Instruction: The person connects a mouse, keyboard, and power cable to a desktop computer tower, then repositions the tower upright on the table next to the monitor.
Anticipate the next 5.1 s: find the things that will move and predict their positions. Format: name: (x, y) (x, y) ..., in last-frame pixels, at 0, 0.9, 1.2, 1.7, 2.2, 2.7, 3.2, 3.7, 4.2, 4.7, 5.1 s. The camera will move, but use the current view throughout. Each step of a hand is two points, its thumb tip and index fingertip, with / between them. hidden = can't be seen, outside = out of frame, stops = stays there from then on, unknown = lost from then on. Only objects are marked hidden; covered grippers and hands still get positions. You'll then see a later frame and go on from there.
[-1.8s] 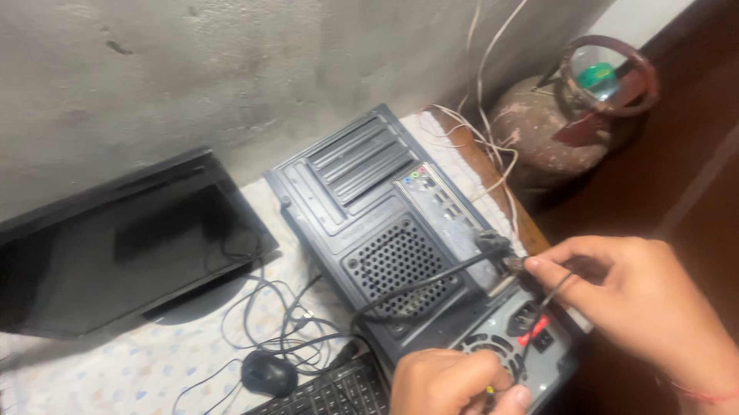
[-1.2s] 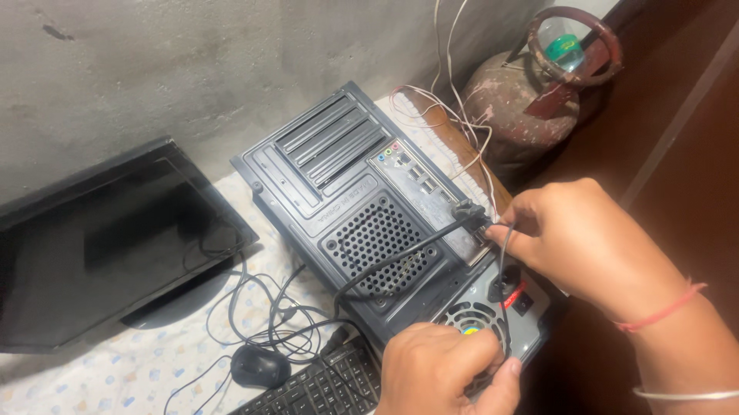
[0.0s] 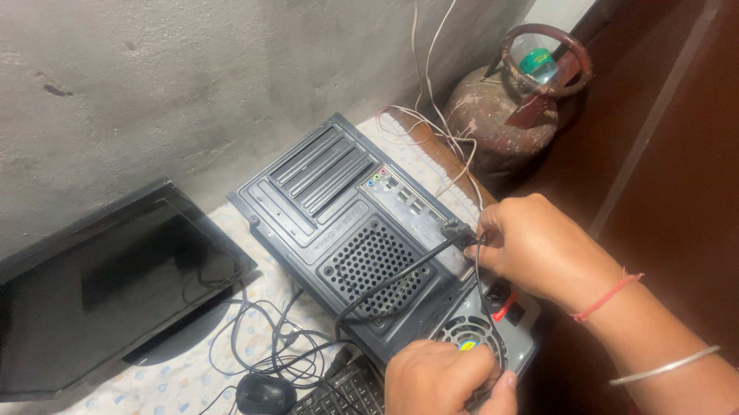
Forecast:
thin black mouse cable: (480, 290) (489, 293) (488, 296) (443, 276) (403, 269) (414, 243) (383, 215) (299, 254) (281, 278) (285, 312) (234, 327)
left hand: (508, 382)/(479, 384) (513, 389)/(481, 390) (513, 389)/(484, 391) (424, 356)/(411, 371) (343, 304)/(341, 292) (370, 270)/(362, 257) (300, 256)/(296, 224) (207, 306)/(202, 290) (203, 329)/(198, 321) (218, 371)/(220, 363) (110, 414)/outside
right hand: (465, 254)/(484, 247) (489, 251)/(500, 240) (486, 251)/(500, 245) (496, 265)/(501, 233) (499, 269)/(504, 230) (491, 261)/(491, 224) (499, 235)/(499, 220) (488, 257)/(492, 238) (278, 400)/(273, 382) (278, 409)/(278, 378) outside/(271, 387)

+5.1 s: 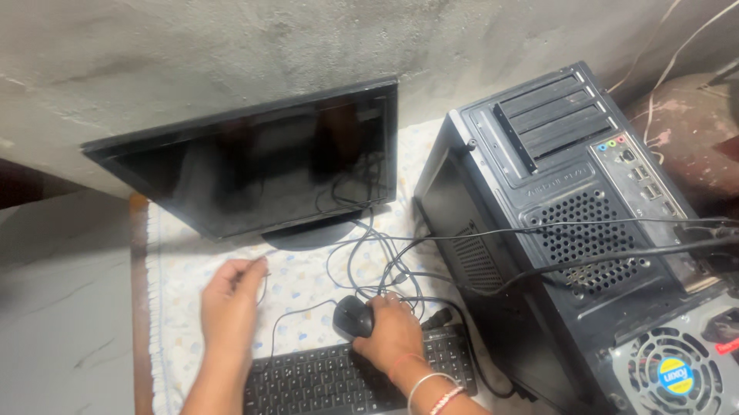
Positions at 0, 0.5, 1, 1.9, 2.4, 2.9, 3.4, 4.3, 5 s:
black computer mouse: (354, 317) (358, 297) (500, 258) (593, 117) (588, 144) (600, 202) (477, 274) (372, 268) (268, 304)
thin black mouse cable: (369, 240) (301, 173) (152, 152) (233, 190) (230, 178) (244, 143) (307, 188) (453, 174) (453, 174)
left hand: (261, 264)/(265, 270) (119, 227)/(126, 248) unknown
right hand: (358, 344)/(371, 307) (365, 343)/(380, 278) (517, 372)/(548, 220) (606, 186)/(622, 100) (599, 213)/(622, 130) (613, 273)/(624, 196) (491, 345)/(504, 260) (376, 335)/(408, 275) (404, 342)/(412, 319)

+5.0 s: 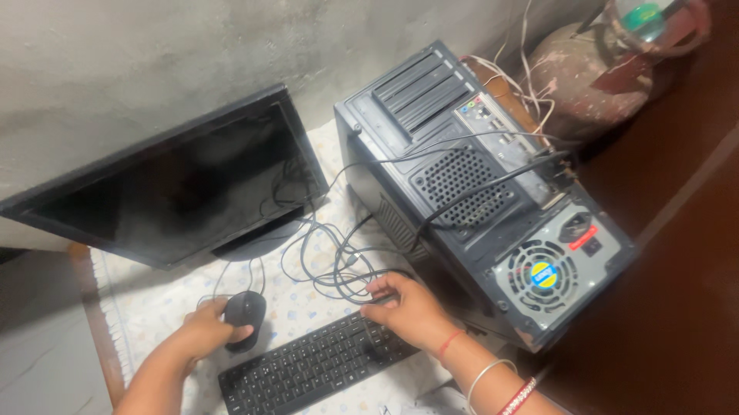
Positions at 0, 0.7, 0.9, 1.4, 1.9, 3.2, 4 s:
black computer mouse: (244, 317) (283, 307) (283, 296) (276, 305) stops
thin black keyboard USB cable: (350, 262) (350, 262) (350, 262) (350, 262) (350, 262) (340, 297) (276, 257)
thick black power cord: (387, 297) (391, 295) (393, 301) (396, 289) (396, 290) (382, 295) (392, 314)
left hand: (249, 329)/(236, 305) (287, 316)/(273, 299) (284, 310)/(271, 284) (367, 345)/(348, 317) (371, 345)/(353, 313) (361, 312)/(355, 310) (265, 248)/(276, 242)
right hand: (363, 313)/(368, 293) (376, 303)/(379, 295) (381, 318)/(383, 299) (391, 326)/(406, 280) (394, 322)/(406, 283) (381, 321)/(372, 302) (393, 330)/(393, 315)

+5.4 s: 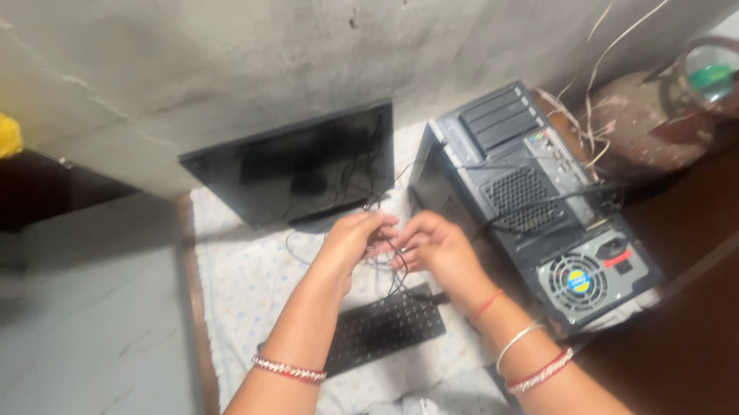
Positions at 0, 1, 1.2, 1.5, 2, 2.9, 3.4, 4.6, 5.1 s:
thin black keyboard USB cable: (393, 244) (403, 227) (405, 217) (434, 228) (422, 191) (355, 74) (389, 132) (530, 137) (585, 157)
left hand: (383, 216)/(397, 223) (381, 191)/(402, 201) (397, 179)/(410, 182) (436, 234)/(440, 232) (388, 171)/(423, 183) (334, 98)/(365, 100) (373, 151)/(396, 156) (479, 179)/(489, 185) (500, 216)/(507, 231)
right hand: (417, 249)/(398, 236) (413, 249)/(404, 258) (419, 241)/(402, 244) (444, 182)/(413, 199) (429, 194)/(402, 199) (454, 155)/(443, 161) (438, 213)/(419, 192) (542, 134)/(526, 136) (584, 146)/(584, 157)

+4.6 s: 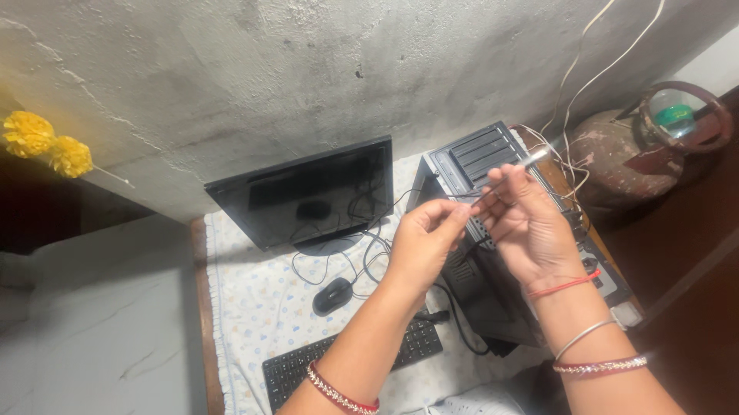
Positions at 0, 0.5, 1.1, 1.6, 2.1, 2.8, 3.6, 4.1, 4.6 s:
thin black keyboard USB cable: (508, 173) (556, 190) (520, 233) (538, 228) (553, 203) (603, 179) (581, 176) (570, 184) (564, 183)
left hand: (466, 208)/(475, 212) (486, 240)/(492, 253) (518, 247)/(512, 224) (530, 231)/(524, 223) (546, 208)/(537, 200) (598, 183)/(591, 176) (518, 185)/(515, 181) stops
right hand: (517, 171)/(505, 172) (555, 181)/(556, 190) (525, 228)/(523, 228) (590, 246)/(574, 236) (648, 237)/(639, 228) (596, 191)/(593, 169) (594, 194)/(597, 193) (581, 210)/(587, 207) (576, 209)/(580, 206)

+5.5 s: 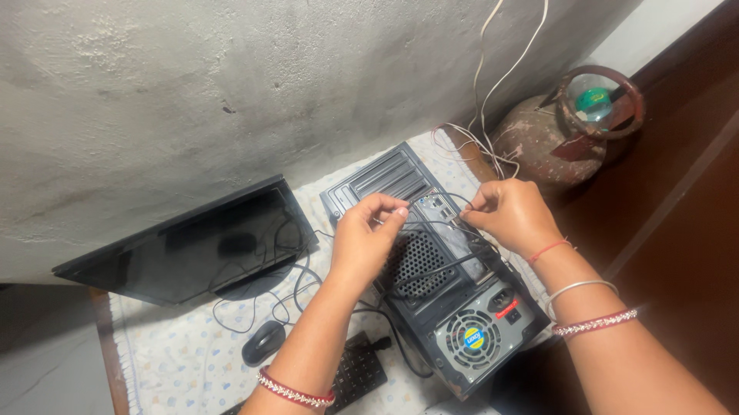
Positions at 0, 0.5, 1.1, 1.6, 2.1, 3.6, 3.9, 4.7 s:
thin black keyboard USB cable: (450, 196) (448, 190) (446, 189) (440, 199) (440, 200) (435, 184) (436, 183) (438, 175)
left hand: (404, 213)/(406, 210) (406, 212)/(405, 208) (409, 216)/(407, 212) (410, 232)/(399, 234) (410, 230)/(398, 230) unknown
right hand: (467, 219)/(472, 215) (462, 219)/(470, 212) (457, 220)/(465, 214) (456, 222)/(464, 212) (455, 216)/(464, 210) (447, 199)/(451, 192) (448, 198)/(451, 191) (445, 183)/(451, 187)

